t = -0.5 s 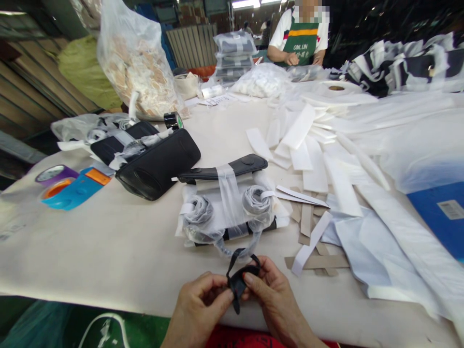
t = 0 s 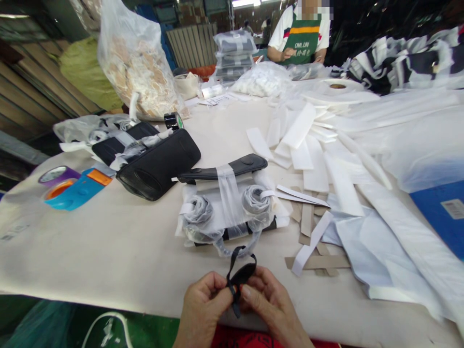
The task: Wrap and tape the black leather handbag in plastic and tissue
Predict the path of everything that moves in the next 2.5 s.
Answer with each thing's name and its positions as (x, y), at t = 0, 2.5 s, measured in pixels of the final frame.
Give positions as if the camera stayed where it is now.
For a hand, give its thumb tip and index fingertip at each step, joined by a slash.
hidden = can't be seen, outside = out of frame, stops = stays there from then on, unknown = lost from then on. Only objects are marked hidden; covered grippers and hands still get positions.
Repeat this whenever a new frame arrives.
left hand: (237, 286)/(228, 298) (241, 296)/(239, 310)
right hand: (243, 291)/(240, 278) (238, 301)/(243, 302)

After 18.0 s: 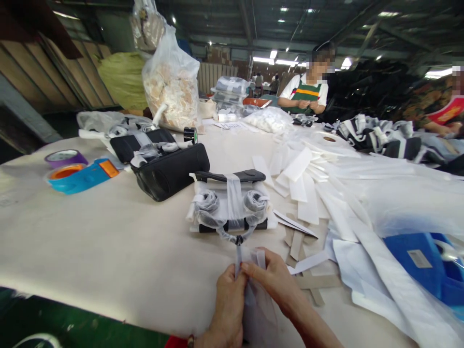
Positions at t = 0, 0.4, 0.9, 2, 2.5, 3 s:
translucent white tissue sheet: (256, 302) (253, 296) (252, 288) (234, 278) (226, 293) (222, 294)
left hand: (253, 266)/(252, 268) (248, 274)/(252, 275) (248, 280)/(248, 271) (247, 270)/(250, 290) unknown
right hand: (245, 265)/(248, 265) (246, 258)/(252, 264) (244, 253)/(246, 258) (234, 255)/(238, 267) stops

